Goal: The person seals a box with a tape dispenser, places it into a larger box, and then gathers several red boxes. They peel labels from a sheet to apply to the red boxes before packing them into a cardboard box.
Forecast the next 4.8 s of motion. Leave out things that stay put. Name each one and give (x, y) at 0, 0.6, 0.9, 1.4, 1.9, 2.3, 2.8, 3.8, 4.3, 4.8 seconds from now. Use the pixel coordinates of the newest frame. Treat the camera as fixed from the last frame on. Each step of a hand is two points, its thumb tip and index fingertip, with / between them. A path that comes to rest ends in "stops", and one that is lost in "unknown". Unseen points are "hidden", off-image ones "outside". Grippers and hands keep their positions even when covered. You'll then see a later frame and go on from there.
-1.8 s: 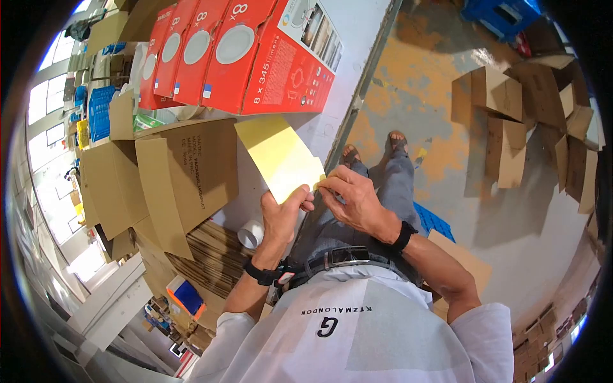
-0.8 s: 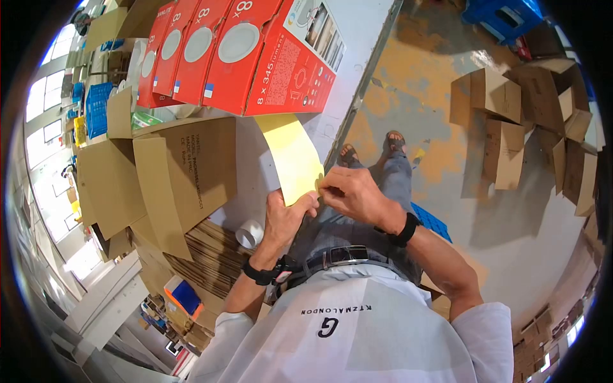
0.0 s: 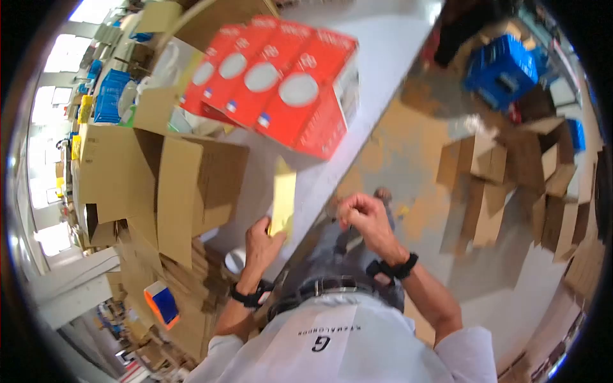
yellow label sheet: (284, 199) (304, 256) (297, 150) (323, 122) (332, 125) (326, 124) (330, 124) (335, 135) (358, 161) (363, 164)
red Xanlite box: (311, 96) (311, 96) (311, 96) (320, 87) (319, 88) (316, 88) (317, 90) (321, 94) (343, 118) (339, 115)
left hand: (281, 231)/(278, 225) (275, 205)/(258, 222) (304, 162)/(275, 179) (321, 132)/(306, 123) (330, 138)/(318, 135) (330, 136)/(315, 129) (332, 137)/(322, 115) (338, 147)/(328, 143) (350, 170)/(341, 162) (334, 162)/(325, 159)
right hand: (343, 210)/(342, 213) (373, 112)/(371, 107) (368, 73)/(369, 71) (351, 68)/(347, 66) (340, 79)/(335, 76) (341, 84)/(333, 79) (343, 88)/(331, 86) (341, 103)/(307, 68) (364, 127)/(324, 87) (428, 110)/(417, 109)

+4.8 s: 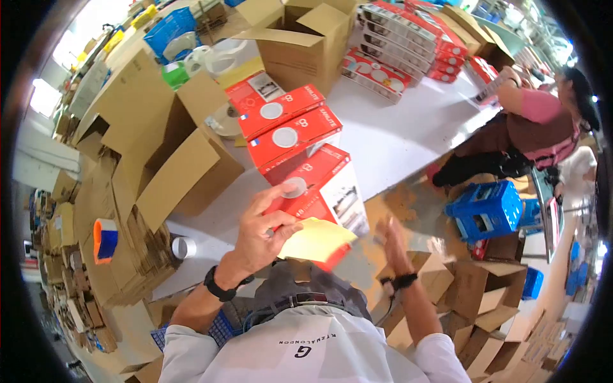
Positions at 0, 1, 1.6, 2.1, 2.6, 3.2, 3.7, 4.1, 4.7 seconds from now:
yellow label sheet: (316, 239) (163, 232) (158, 230) (165, 237) (240, 246) (282, 239) (259, 239) (244, 233) (247, 225)
red Xanlite box: (321, 199) (143, 111) (130, 155) (140, 161) stops
left hand: (299, 229)/(295, 224) (164, 242)/(161, 239) (157, 239)/(152, 236) (160, 251)/(155, 249) (213, 226)/(216, 230) (257, 245)/(257, 243) (237, 253)/(237, 243) (223, 245)/(221, 232) (223, 243)/(219, 227)
right hand: (391, 222)/(385, 216) (120, 81)/(140, 40) (112, 152)/(127, 140) (96, 154)/(106, 156) (269, 238)/(263, 234) (321, 249)/(298, 256) (266, 259)/(265, 263) (251, 253)/(252, 259) (233, 247)/(233, 240)

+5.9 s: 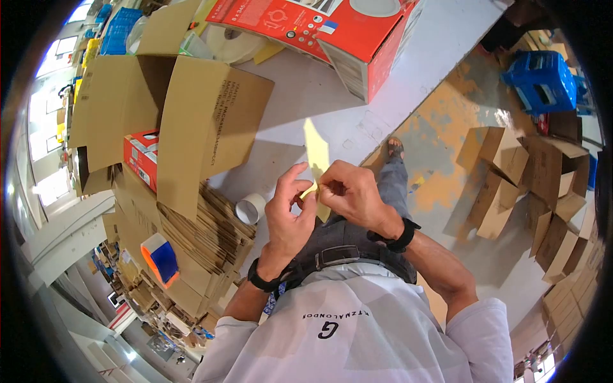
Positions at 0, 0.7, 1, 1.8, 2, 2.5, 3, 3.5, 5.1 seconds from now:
yellow label sheet: (317, 163) (328, 171) (324, 179) (435, 47) (434, 43) (432, 42) (410, 36) (423, 30) (372, 254)
red Xanlite box: (369, 38) (369, 38) (369, 38) (376, 5) (374, 6) (371, 7) (371, 9) (373, 7) (315, 48)
left hand: (310, 195)/(301, 165) (300, 191)/(302, 177) (303, 184)/(302, 164) (419, 70)/(415, 54) (415, 64)/(411, 44) (412, 64)/(409, 43) (409, 58)/(400, 50) (402, 55)/(400, 44) (350, 241)/(344, 243)
right hand: (324, 191)/(326, 186) (338, 171)/(338, 173) (360, 160)/(359, 162) outside (435, 5)/outside (434, 7)/outside (432, 18)/(424, 10) (451, 28)/outside (399, 68)/(378, 58)

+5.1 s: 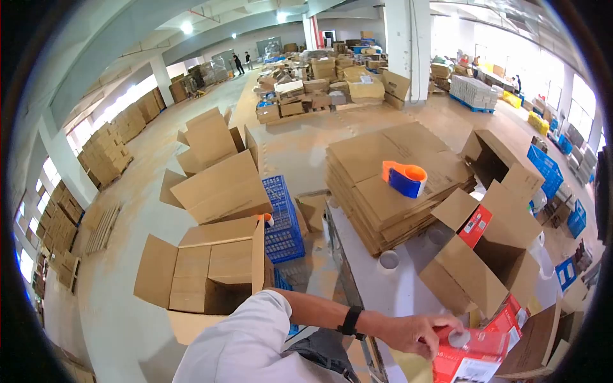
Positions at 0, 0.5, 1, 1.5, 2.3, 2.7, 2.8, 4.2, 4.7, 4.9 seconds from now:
yellow label sheet: (412, 368) (416, 330) (428, 290) (434, 263) (417, 311) (425, 353) (436, 359) outside outside outside
red Xanlite box: (469, 356) (505, 372) (545, 261) (510, 248) (486, 240) stops
red Xanlite box: (505, 326) (505, 326) (505, 326) (505, 326) (505, 326) (458, 368) (457, 369) (463, 380) stops
left hand: (426, 362)/(424, 359) (417, 308)/(420, 304) (420, 268)/(427, 269) (423, 255)/(429, 253) (412, 294)/(416, 293) (441, 342)/(441, 343) (449, 349)/(447, 351) outside outside outside

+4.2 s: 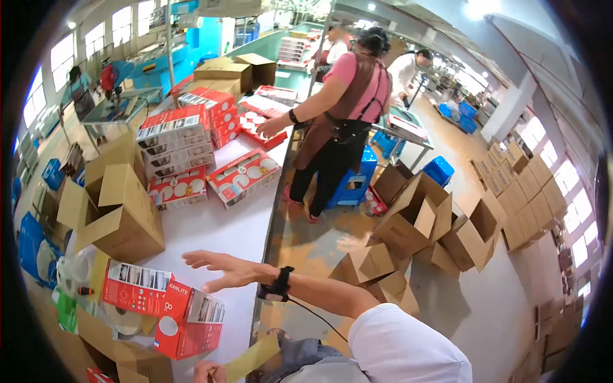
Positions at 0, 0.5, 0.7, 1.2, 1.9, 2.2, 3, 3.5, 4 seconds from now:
yellow label sheet: (252, 358) (261, 354) (256, 359) (244, 378) outside (221, 382) (221, 377) (224, 382) (222, 382)
left hand: (221, 368)/(219, 367) (229, 352)/(227, 352) (228, 360)/(225, 358) outside/(220, 379) outside outside outside stops
right hand: (206, 294)/(187, 256) (297, 338)/(275, 330) (294, 351)/(283, 349) (265, 363)/(268, 364) (242, 372)/(244, 377) outside outside stops

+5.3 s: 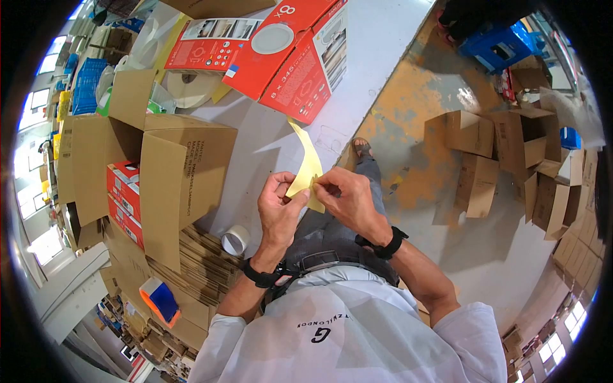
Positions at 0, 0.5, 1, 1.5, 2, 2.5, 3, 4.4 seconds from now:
yellow label sheet: (307, 170) (306, 177) (313, 181) (322, 166) (310, 169) (311, 169) (310, 184) (332, 95)
red Xanlite box: (290, 56) (290, 56) (290, 56) (290, 56) (290, 56) (290, 56) (290, 56) (296, 41)
left hand: (308, 191)/(295, 176) (306, 194)/(293, 167) (296, 202)/(308, 193) (295, 180)/(314, 184) (293, 176)/(306, 177) (304, 198)/(310, 186) (273, 201)/(279, 185) (294, 105)/(296, 99)
right hand: (318, 188)/(320, 183) (317, 185)/(317, 186) (329, 178)/(330, 177) (326, 186)/(322, 184) (329, 186)/(315, 177) (318, 181)/(320, 175) (351, 103)/(353, 104) (315, 36)/(311, 44)

